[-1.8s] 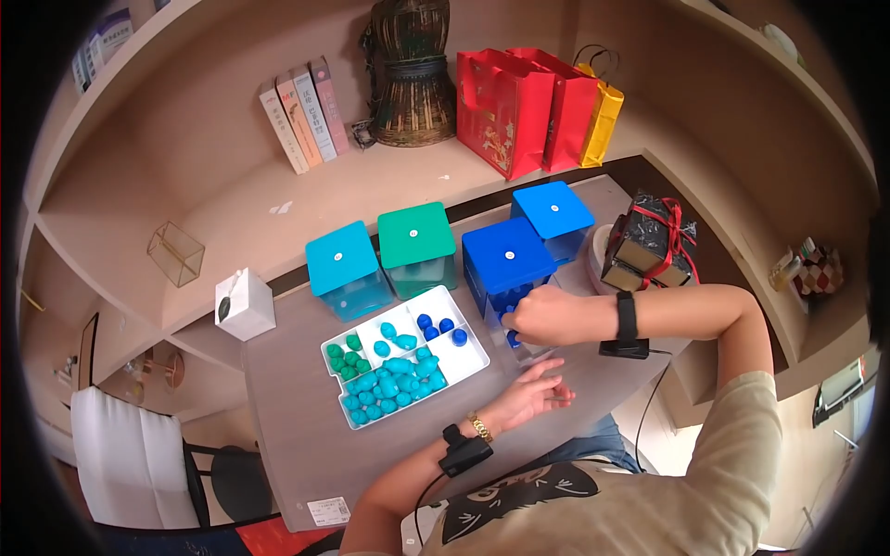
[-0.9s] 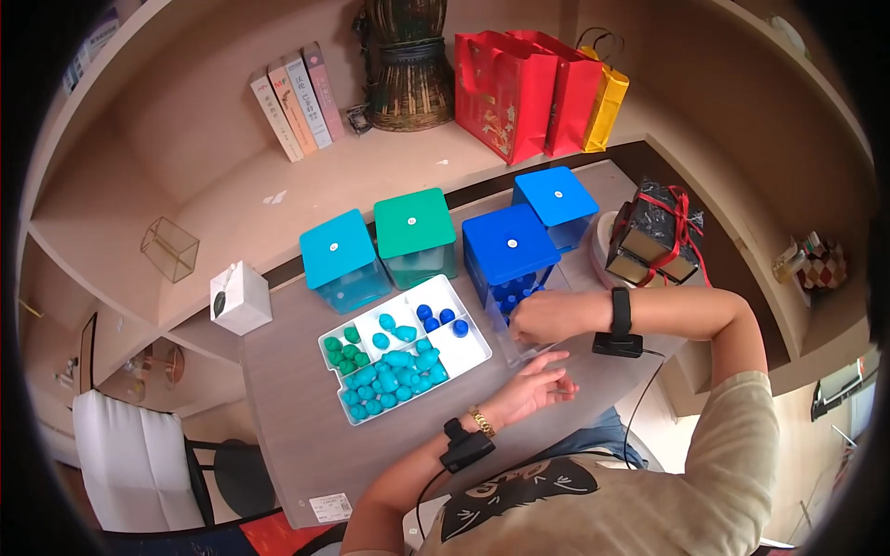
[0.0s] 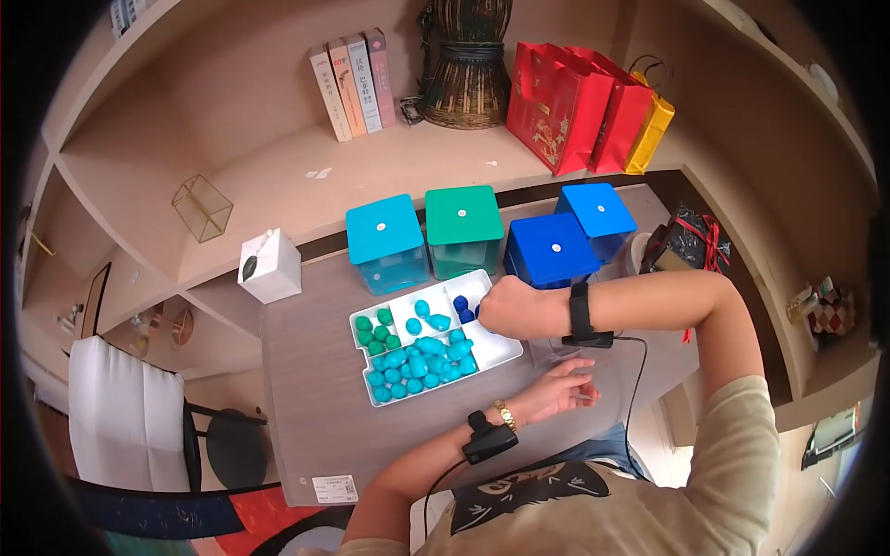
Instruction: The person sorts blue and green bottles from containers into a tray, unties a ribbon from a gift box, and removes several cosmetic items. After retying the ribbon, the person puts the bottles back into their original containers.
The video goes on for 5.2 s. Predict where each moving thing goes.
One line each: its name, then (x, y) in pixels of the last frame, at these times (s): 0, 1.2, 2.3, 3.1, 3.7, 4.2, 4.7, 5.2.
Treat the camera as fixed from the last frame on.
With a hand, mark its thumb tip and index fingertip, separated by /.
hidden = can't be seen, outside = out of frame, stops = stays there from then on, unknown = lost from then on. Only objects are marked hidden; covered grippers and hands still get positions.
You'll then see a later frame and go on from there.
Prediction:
small dark blue bottle: (478, 310) (478, 310) (479, 307) (549, 306) (550, 309) hidden hidden hidden
small dark blue bottle: (460, 303) (460, 303) (460, 303) (460, 303) (460, 303) (460, 303) (461, 299) (572, 303)
right hand: (504, 318)/(505, 316) (560, 319)/(557, 314) (486, 295)/(486, 290) (583, 315)/(574, 308) (572, 314)/(567, 305) (471, 291)/(465, 284) (467, 285)/(465, 283) (596, 314)/(589, 307)

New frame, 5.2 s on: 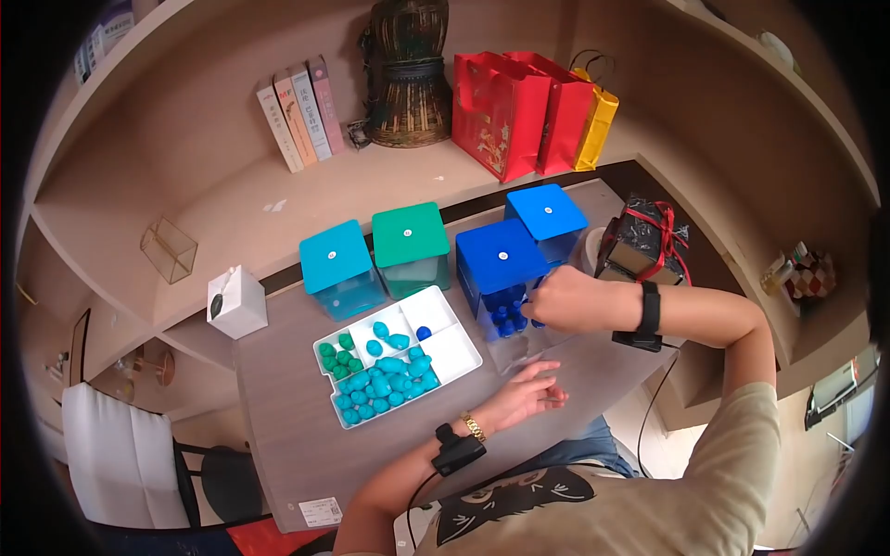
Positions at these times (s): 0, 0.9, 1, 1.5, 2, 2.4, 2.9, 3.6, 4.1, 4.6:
small dark blue bottle: (423, 332) (423, 332) (423, 332) (420, 334) (494, 313) (507, 345) (512, 324) stops
left hand: (549, 378)/(559, 365) (550, 379)/(560, 365) (550, 378)/(560, 366) (551, 378)/(561, 365) (551, 378)/(560, 366) (548, 378)/(559, 365) (546, 380)/(558, 364) (518, 351)/(553, 356) stops
right hand: (550, 316)/(542, 311) (480, 319)/(469, 311) (451, 321)/(440, 314) (423, 320)/(422, 318) (509, 317)/(506, 304) (516, 342)/(511, 334) (519, 345)/(513, 320) (547, 326)/(517, 273) (534, 350)/(531, 336) (525, 349)/(515, 334)

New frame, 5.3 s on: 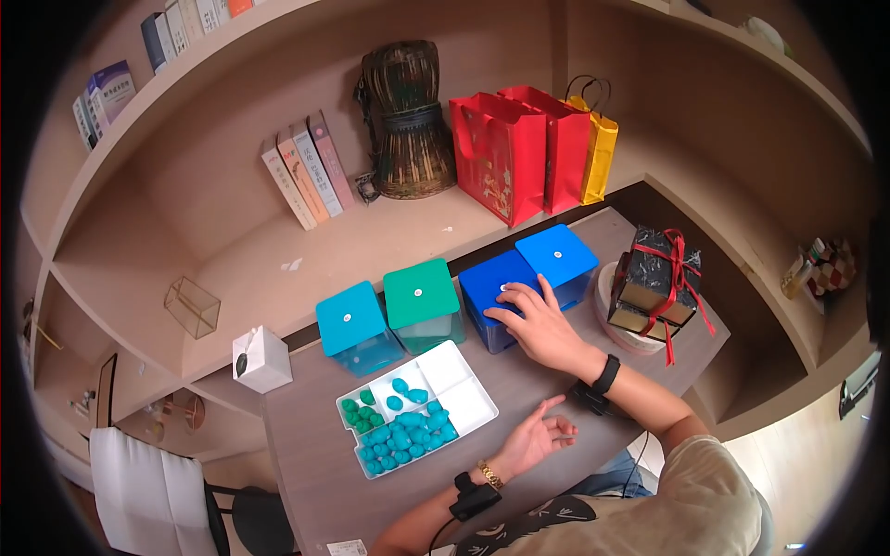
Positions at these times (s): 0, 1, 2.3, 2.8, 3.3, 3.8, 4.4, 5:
dark blue lidded container: (498, 300) (490, 281) (487, 272) stops
green lidded container: (424, 304) (424, 304) (467, 336) (530, 346) (526, 340) stops
left hand: (541, 402)/(566, 398) (553, 412)/(572, 403) (560, 413)/(575, 403) (524, 398)/(538, 392) (525, 389)/(536, 385) (534, 403)/(540, 398) (540, 460)/(551, 450) (363, 399)/(359, 388)
right hand: (512, 332)/(492, 310) (497, 305)/(505, 260) (506, 368)/(447, 305) (548, 373)/(519, 319) (542, 368)/(516, 315) (538, 330)/(521, 315) (543, 321)/(529, 306) (543, 322)/(530, 309)

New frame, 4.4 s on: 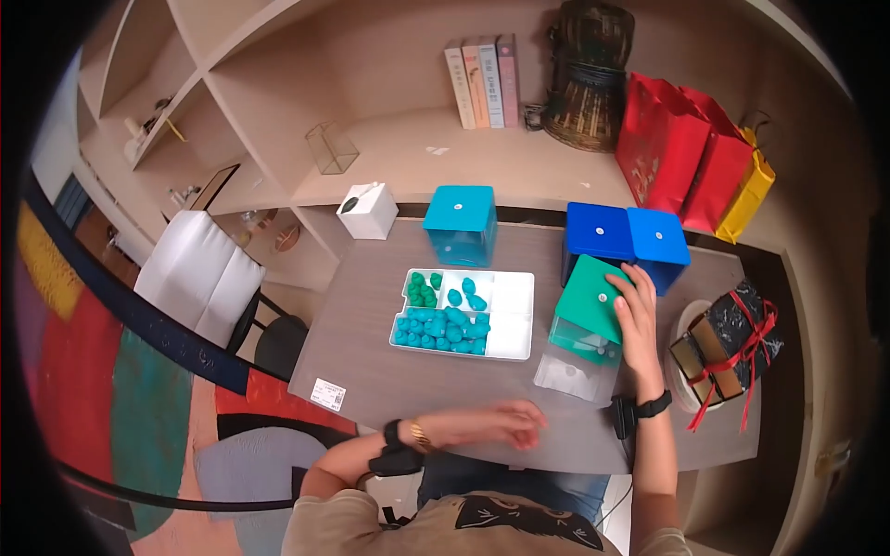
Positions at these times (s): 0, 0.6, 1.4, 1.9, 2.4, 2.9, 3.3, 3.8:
small green bottle: (426, 292) (426, 292) (426, 292) (426, 292) (426, 292) (433, 285) (540, 318) hidden
left hand: (528, 418)/(543, 419) (432, 280)/(434, 271) (559, 363)/(566, 359) (568, 360)/(576, 354) (427, 282)/(431, 275) (428, 285)/(428, 275) (526, 322)/(528, 309) (563, 370)/(568, 367)

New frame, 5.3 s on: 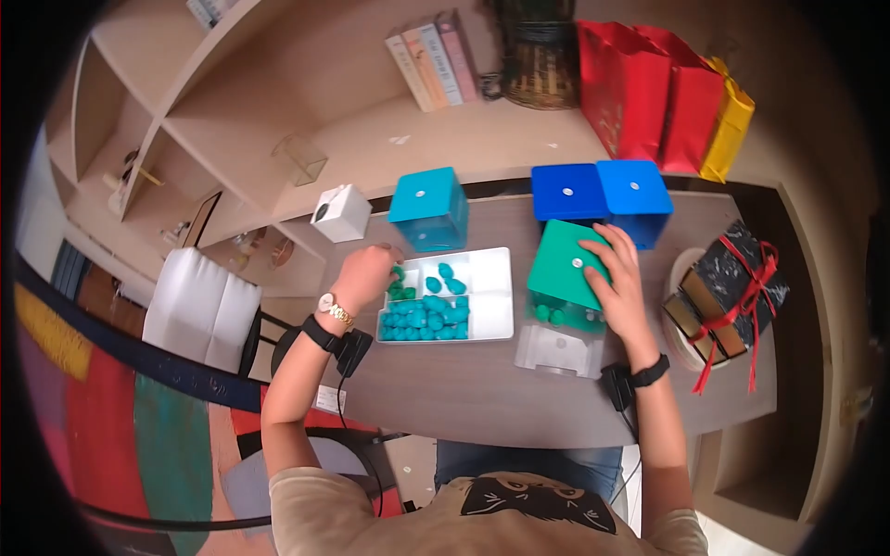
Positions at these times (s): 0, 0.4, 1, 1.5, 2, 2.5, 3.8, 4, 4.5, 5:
small green bottle: (398, 271) (437, 281) (502, 296) (555, 309) (550, 312) hidden hidden hidden hidden hidden
small green bottle: (409, 293) (409, 293) (409, 293) (409, 293) (409, 293) (409, 293) (408, 291) (407, 287) (541, 321) hidden
left hand: (394, 276)/(397, 265) (488, 317)/(497, 309) (531, 342)/(531, 336) (530, 337)/(533, 326) (517, 345)/(525, 336) (538, 342)/(550, 337) (405, 294)/(409, 286) (404, 282)/(406, 276) (512, 339)/(533, 330) (567, 340)/(569, 335)

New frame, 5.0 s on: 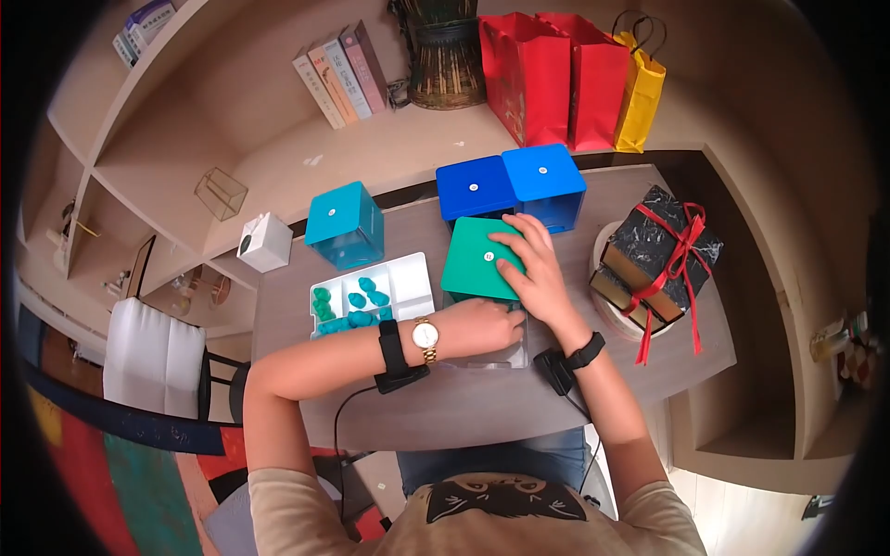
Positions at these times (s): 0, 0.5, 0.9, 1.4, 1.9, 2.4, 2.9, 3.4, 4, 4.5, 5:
small green bottle: hidden hidden hidden hidden hidden hidden (326, 312) (331, 293) (517, 320) (512, 324) (507, 328)
left hand: (495, 334)/(496, 328) (493, 335)/(497, 328) (457, 345)/(467, 338) (478, 332)/(492, 318) (482, 332)/(499, 317) (358, 304)/(368, 285) (319, 313)/(324, 304) (323, 297)/(323, 286) (482, 349)/(487, 343) (500, 337)/(504, 329) (476, 360)/(490, 362)

